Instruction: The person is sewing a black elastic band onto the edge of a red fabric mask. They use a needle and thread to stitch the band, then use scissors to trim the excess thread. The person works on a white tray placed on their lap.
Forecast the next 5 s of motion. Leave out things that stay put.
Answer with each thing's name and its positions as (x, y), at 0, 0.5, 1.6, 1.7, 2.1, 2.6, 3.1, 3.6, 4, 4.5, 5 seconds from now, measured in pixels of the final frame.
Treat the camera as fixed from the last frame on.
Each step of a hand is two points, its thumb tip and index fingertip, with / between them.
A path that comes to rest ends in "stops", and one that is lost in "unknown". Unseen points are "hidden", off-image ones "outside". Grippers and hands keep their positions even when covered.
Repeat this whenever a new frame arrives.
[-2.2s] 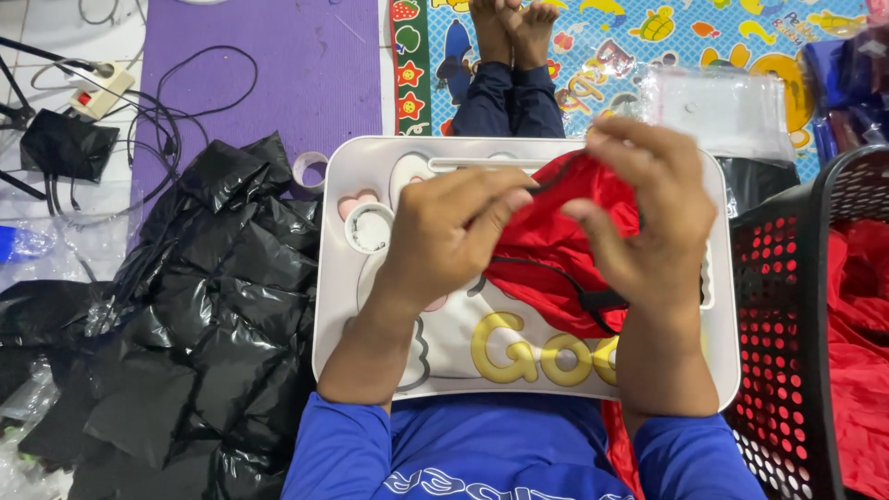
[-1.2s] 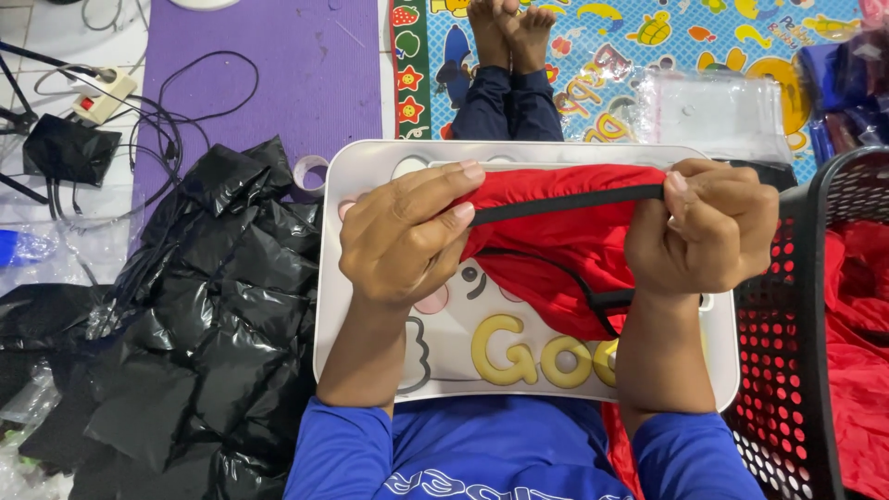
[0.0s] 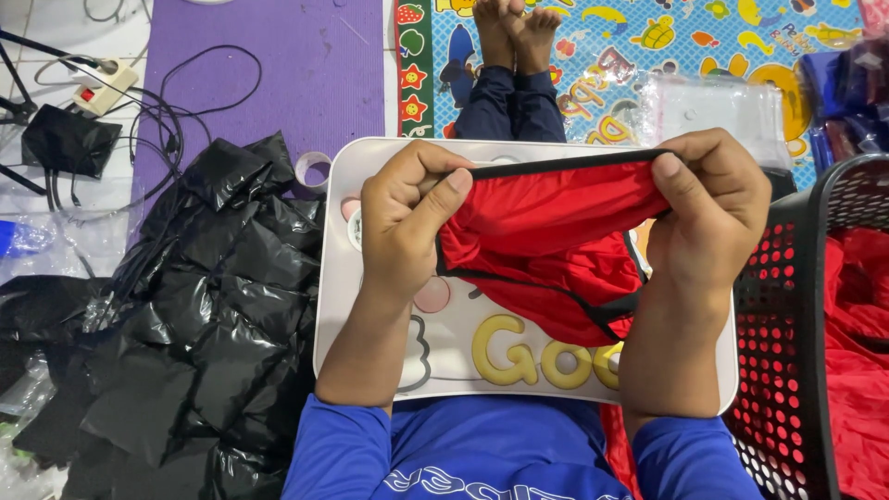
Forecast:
red fabric mask with black elastic trim: (553, 236) (552, 237) (558, 252) (558, 244) (537, 227) (537, 227) (541, 227) (539, 223) (542, 232) (534, 245) (533, 245)
left hand: (460, 180)/(470, 174) (461, 182)/(484, 179) (519, 204)/(527, 190) (496, 191)/(502, 190) (453, 190)/(448, 208) (448, 193)/(439, 207) (477, 206)/(472, 219) (486, 191)/(477, 177) (490, 188)/(496, 155) (427, 164)/(443, 178) (411, 167)/(428, 177)
right hand: (670, 163)/(667, 156) (676, 162)/(672, 155) (602, 186)/(609, 195) (622, 180)/(630, 205) (650, 193)/(660, 222) (665, 188)/(659, 215) (661, 188)/(661, 207) (627, 188)/(624, 154) (621, 194)/(625, 180) (670, 195)/(671, 200) (690, 184)/(687, 192)

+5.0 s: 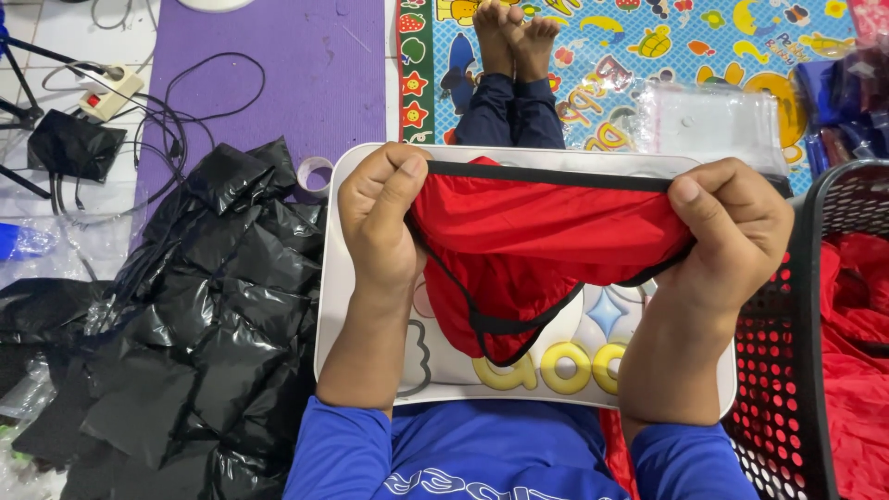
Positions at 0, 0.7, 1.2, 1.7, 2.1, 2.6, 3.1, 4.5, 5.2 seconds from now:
red fabric mask with black elastic trim: (535, 247) (535, 247) (534, 242) (533, 257) (525, 272) (538, 246) (553, 240) (573, 238) (565, 239)
left hand: (415, 169)/(431, 178) (413, 168)/(433, 178) (403, 166)/(424, 166) (471, 188)/(485, 184) (514, 209)/(520, 203) (475, 186)/(460, 199) (462, 182)/(452, 204) (438, 171)/(456, 180) (448, 172)/(463, 183)
right hand: (691, 188)/(688, 195) (690, 187)/(683, 193) (699, 175)/(693, 184) (637, 204)/(637, 201) (564, 239)/(587, 201) (667, 177)/(672, 211) (719, 180)/(715, 218) (768, 171)/(759, 170) (760, 174)/(759, 172)

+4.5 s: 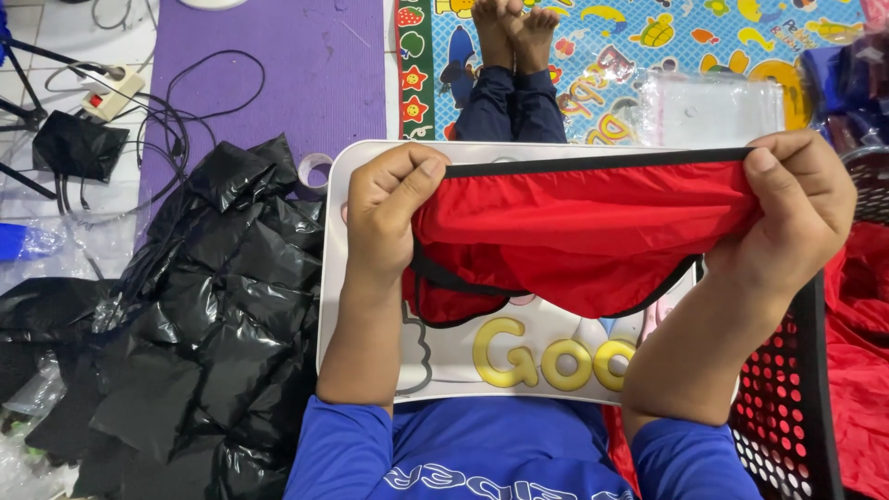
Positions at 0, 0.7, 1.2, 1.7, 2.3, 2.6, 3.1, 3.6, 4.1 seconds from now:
red fabric mask with black elastic trim: (569, 233) (561, 234) (548, 246) (562, 230) (566, 229) (565, 244) (544, 250) (547, 249) (572, 256)
left hand: (431, 168)/(449, 176) (441, 169)/(457, 180) (526, 206)/(533, 199) (503, 207)/(503, 200) (466, 197)/(468, 200) (495, 212)/(499, 196) (445, 182)/(455, 199) (444, 183)/(454, 201) (505, 234)/(513, 224)
right hand: (768, 162)/(758, 162) (760, 165)/(759, 163) (582, 197)/(616, 150) (649, 171)/(653, 194) (757, 170)/(753, 208) (673, 197)/(675, 179) (676, 192)/(662, 188) (700, 193)/(683, 190) (731, 188)/(718, 187)

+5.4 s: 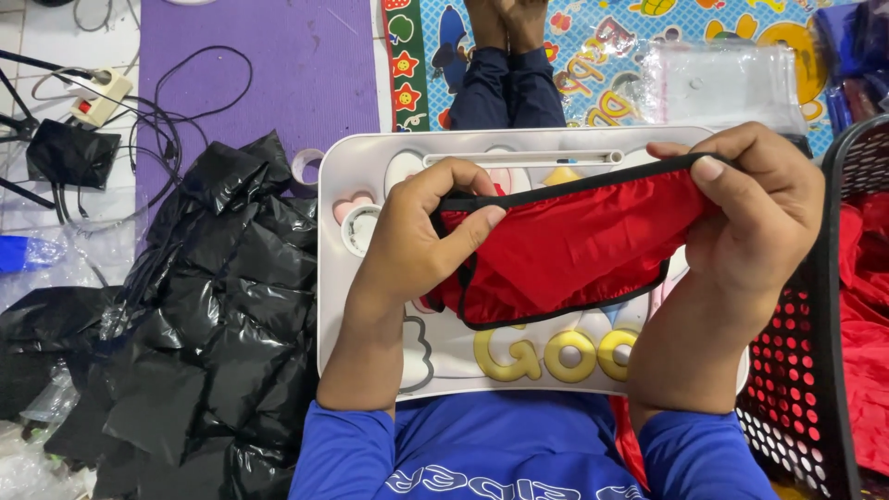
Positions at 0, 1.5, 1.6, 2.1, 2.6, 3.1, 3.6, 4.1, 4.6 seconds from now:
red fabric mask with black elastic trim: (563, 247) (554, 225) (552, 225) (559, 230) (558, 245) (551, 242) (534, 243) stops
left hand: (489, 221)/(488, 201) (469, 207)/(451, 230) (479, 215)/(460, 235) (514, 241)/(487, 225) (500, 230)/(491, 216) (502, 233)/(500, 209) (520, 240)/(512, 214) (505, 201)/(496, 196) (550, 235)/(563, 200)
right hand: (712, 170)/(701, 164) (705, 182)/(764, 221) (711, 179)/(766, 223) (729, 170)/(776, 216) (716, 170)/(761, 210) (678, 139)/(709, 167) (541, 227)/(559, 221) (544, 203)/(580, 242) (578, 212)/(591, 228)

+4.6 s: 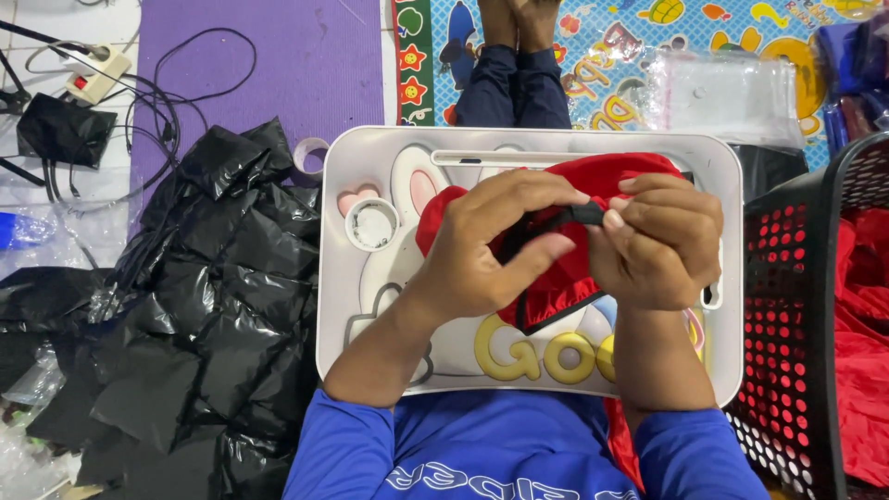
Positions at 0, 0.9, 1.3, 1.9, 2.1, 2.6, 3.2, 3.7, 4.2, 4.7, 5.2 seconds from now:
red fabric mask with black elastic trim: (556, 236) (541, 236) (545, 229) (548, 229) (545, 228) (564, 228) (578, 227) (570, 237) (566, 240) (557, 248) (559, 247)
pink-handled scissors: (692, 324) (692, 324) (692, 324) (692, 324) (692, 324) (692, 324) (692, 324) (693, 315) (706, 348) hidden hidden
left hand: (572, 234)/(586, 199) (540, 195)/(556, 185) (546, 198)/(557, 175) (551, 194)/(560, 180) (552, 192)/(558, 183) (540, 200)/(554, 182) (512, 165)/(516, 159) (530, 175)/(536, 167) (545, 192)/(560, 178) (552, 197)/(569, 198) (544, 210)/(564, 196)
right hand: (597, 211)/(609, 228) (556, 212)/(567, 203) (564, 188)/(564, 196) (563, 193)/(568, 198) (589, 188)/(591, 200) (663, 223)/(672, 210) (678, 332)/(705, 327) (681, 340)/(678, 332) (634, 357)/(661, 321) (615, 336)/(645, 294) (617, 343)/(642, 315)

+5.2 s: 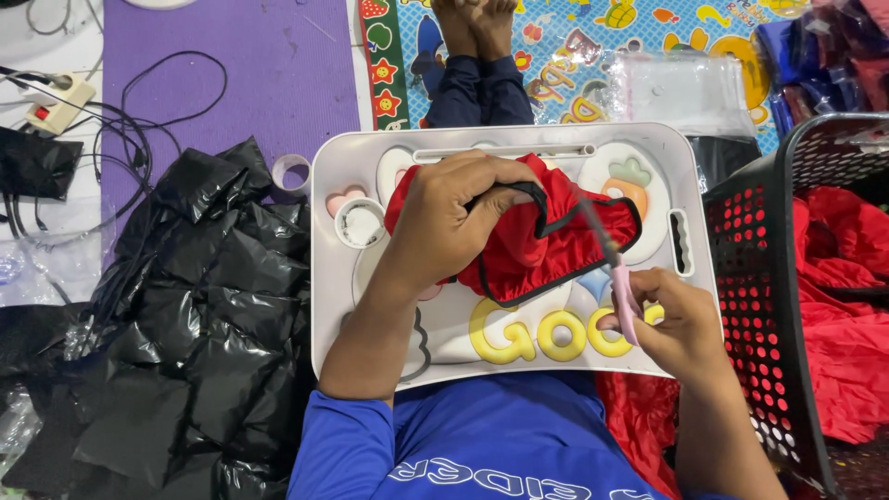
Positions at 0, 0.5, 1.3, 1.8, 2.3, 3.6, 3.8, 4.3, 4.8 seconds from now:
red fabric mask with black elastic trim: (535, 233) (538, 237) (540, 259) (540, 257) (546, 252) (543, 253) (542, 253) (536, 272) (540, 273)
pink-handled scissors: (613, 260) (614, 262) (666, 269) hidden (718, 291) (698, 307) hidden hidden hidden
left hand: (518, 201)/(535, 185) (522, 201)/(537, 183) (532, 201)/(540, 192) (527, 198)/(537, 187) (525, 208)/(544, 189) (530, 215)/(545, 195) (527, 218)/(543, 196) (541, 211)/(549, 201) (534, 210)/(547, 199)
right hand: (600, 328)/(620, 299) (593, 335)/(617, 294) (605, 322)/(636, 284) (621, 330)/(656, 287) (628, 309)/(653, 286) (625, 315)/(650, 282) (631, 309)/(650, 289) (628, 318)/(650, 284) (646, 311)/(650, 292)

